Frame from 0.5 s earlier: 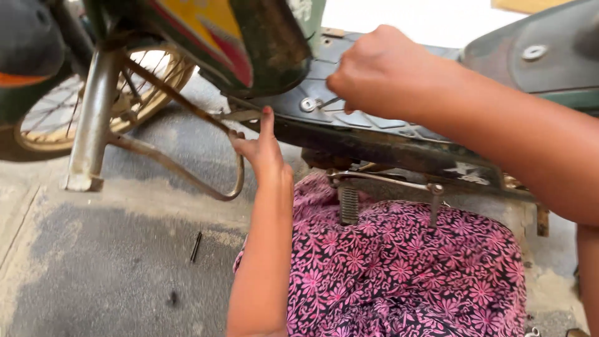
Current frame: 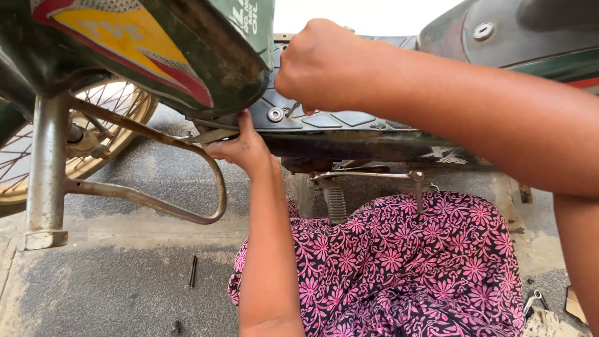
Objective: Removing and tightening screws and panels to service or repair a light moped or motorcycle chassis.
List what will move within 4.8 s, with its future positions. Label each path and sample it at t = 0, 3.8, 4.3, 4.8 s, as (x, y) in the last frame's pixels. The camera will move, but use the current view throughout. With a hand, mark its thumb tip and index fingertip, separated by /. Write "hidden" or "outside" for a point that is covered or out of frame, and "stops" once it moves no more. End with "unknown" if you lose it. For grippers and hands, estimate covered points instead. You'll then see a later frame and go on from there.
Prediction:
bent metal tube leg guard: (183, 164) hidden (203, 182) (170, 177)
small metal bolt: (293, 110) hidden (490, 274) (504, 207)
right hand: (311, 108)/(312, 88) (491, 256)/(487, 252) (488, 274)/(492, 270) (505, 209)/(510, 202)

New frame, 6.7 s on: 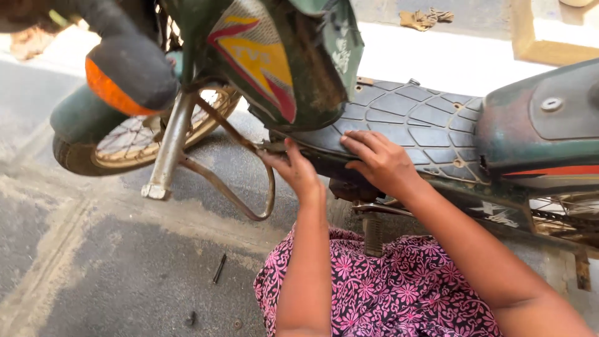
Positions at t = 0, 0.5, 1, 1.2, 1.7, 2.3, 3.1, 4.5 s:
grey patterned footboard panel: (407, 126) (389, 110) (376, 107) (364, 101) (360, 98) (364, 104) (373, 103) (358, 95)
bent metal tube leg guard: (239, 164) (235, 160) (237, 170) (240, 175) (243, 181) (243, 186) (242, 187) (237, 192)
left hand: (289, 139)/(260, 147) (282, 144)/(254, 145) (303, 144)/(296, 133) (297, 139)/(296, 132) (292, 137)/(296, 138) (292, 137)/(292, 138) (289, 134)/(289, 135) (273, 141)/(273, 140)
right hand: (350, 164)/(344, 139) (344, 145)/(336, 123) (334, 144)/(323, 123) (332, 143)/(320, 126) (334, 142)/(322, 132) (330, 146)/(318, 137) (335, 140)/(320, 131) (334, 135)/(331, 137)

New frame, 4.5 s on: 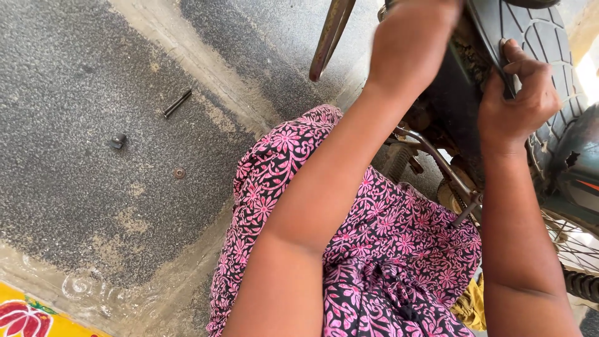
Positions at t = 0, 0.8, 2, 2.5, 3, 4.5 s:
grey patterned footboard panel: (543, 51) (531, 30) (507, 26) (509, 29) (510, 21) (514, 12)
small metal bolt: (504, 43) (508, 36) (484, 32) hidden hidden (488, 28)
left hand: (448, 16)/(445, 14) outside/(400, 9) unknown
right hand: (503, 73)/(510, 73) (512, 72)/(521, 62) (487, 65)/(494, 60) (486, 64)/(491, 65) (490, 73)/(500, 45) (493, 60)/(522, 38)

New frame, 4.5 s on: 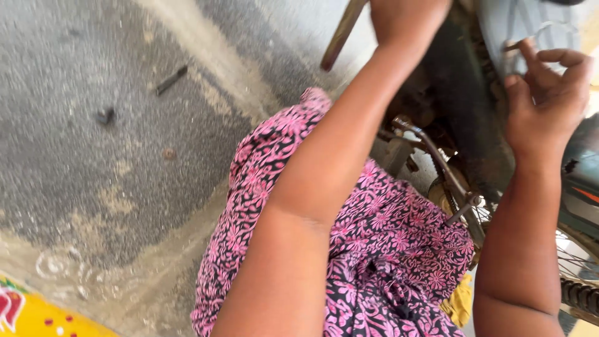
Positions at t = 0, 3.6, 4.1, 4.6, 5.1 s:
grey patterned footboard panel: (543, 33) hidden (499, 58) (506, 24) (564, 66)
bent metal tube leg guard: (343, 34) (320, 63) (319, 46) (318, 30) outside
small metal bolt: (513, 47) hidden hidden (477, 50) (488, 43)
left hand: outside (286, 68)/(286, 80) unknown
right hand: (514, 81)/(549, 61) (496, 73)/(494, 72) (488, 74)/(505, 57) (487, 54)/(492, 56) (495, 49)/(510, 26)

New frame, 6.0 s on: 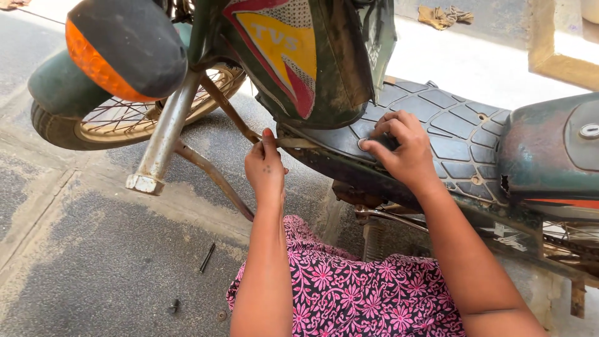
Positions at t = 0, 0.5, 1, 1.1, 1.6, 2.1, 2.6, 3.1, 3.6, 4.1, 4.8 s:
grey patterned footboard panel: (435, 131) (444, 140) (450, 142) (448, 141) (449, 141) (444, 139) (436, 138) (422, 140) (418, 139) (376, 117) (351, 117)
bent metal tube leg guard: (229, 154) (233, 152) (239, 147) (238, 146) (238, 147) (233, 147) (229, 149) (224, 156) (228, 155) (231, 175) (234, 179)
small metal bolt: (362, 143) (366, 146) (366, 144) (363, 143) (369, 147) (369, 141) (361, 144) (355, 144) (355, 143) (356, 135) (351, 124)
left hand: (266, 129)/(281, 153) (267, 128)/(282, 154) (270, 126)/(286, 147) (270, 123)/(288, 143) (274, 127)/(287, 145) (273, 127)/(288, 150) (266, 126)/(287, 152) (264, 128)/(286, 151) (265, 127)/(283, 157) (266, 125)/(290, 143) (269, 123)/(288, 135)
right hand: (364, 145)/(376, 136) (367, 147)/(374, 133) (366, 145)/(376, 132) (365, 144)/(377, 134) (370, 149)/(380, 138) (373, 150)/(369, 136) (364, 157)/(366, 141) (354, 162)/(358, 144) (354, 161)/(356, 145) (367, 153)/(362, 138) (366, 142)/(360, 128)

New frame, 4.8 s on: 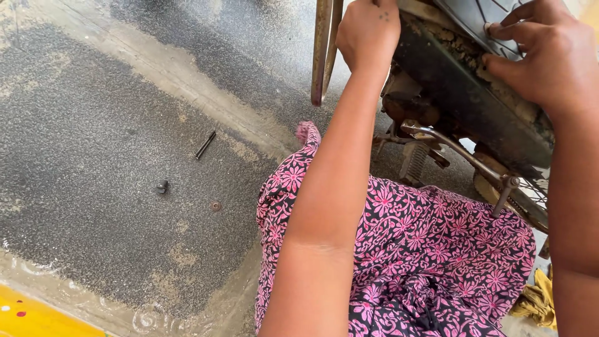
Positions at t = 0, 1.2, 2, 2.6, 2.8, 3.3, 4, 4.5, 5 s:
grey patterned footboard panel: (496, 19) (555, 12) (560, 15) (562, 20) (556, 22) (546, 19) (521, 1) outside outside
bent metal tube leg guard: (325, 47) (324, 27) (324, 27) (324, 27) (324, 27) (324, 27) (324, 27) (324, 27) (315, 46)
small metal bolt: (490, 28) (488, 24) (501, 27) (494, 30) (484, 31) (483, 27) (487, 18) (487, 19) (490, 9)
left hand: outside/(385, 21) (417, 26)/(373, 45) (455, 53)/(395, 50) (445, 55)/(391, 51) (444, 53)/(389, 50) (447, 52)/(389, 48) (448, 45)/(379, 54) (429, 22)/(368, 26) outside/(395, 20)
right hand: (493, 58)/(500, 37) (490, 60)/(491, 30) (504, 64)/(505, 30) (493, 65)/(497, 31) (487, 65)/(490, 39) (479, 59)/(490, 32) (495, 41)/(500, 22) (496, 50)/(501, 29) (501, 46)/(505, 22)

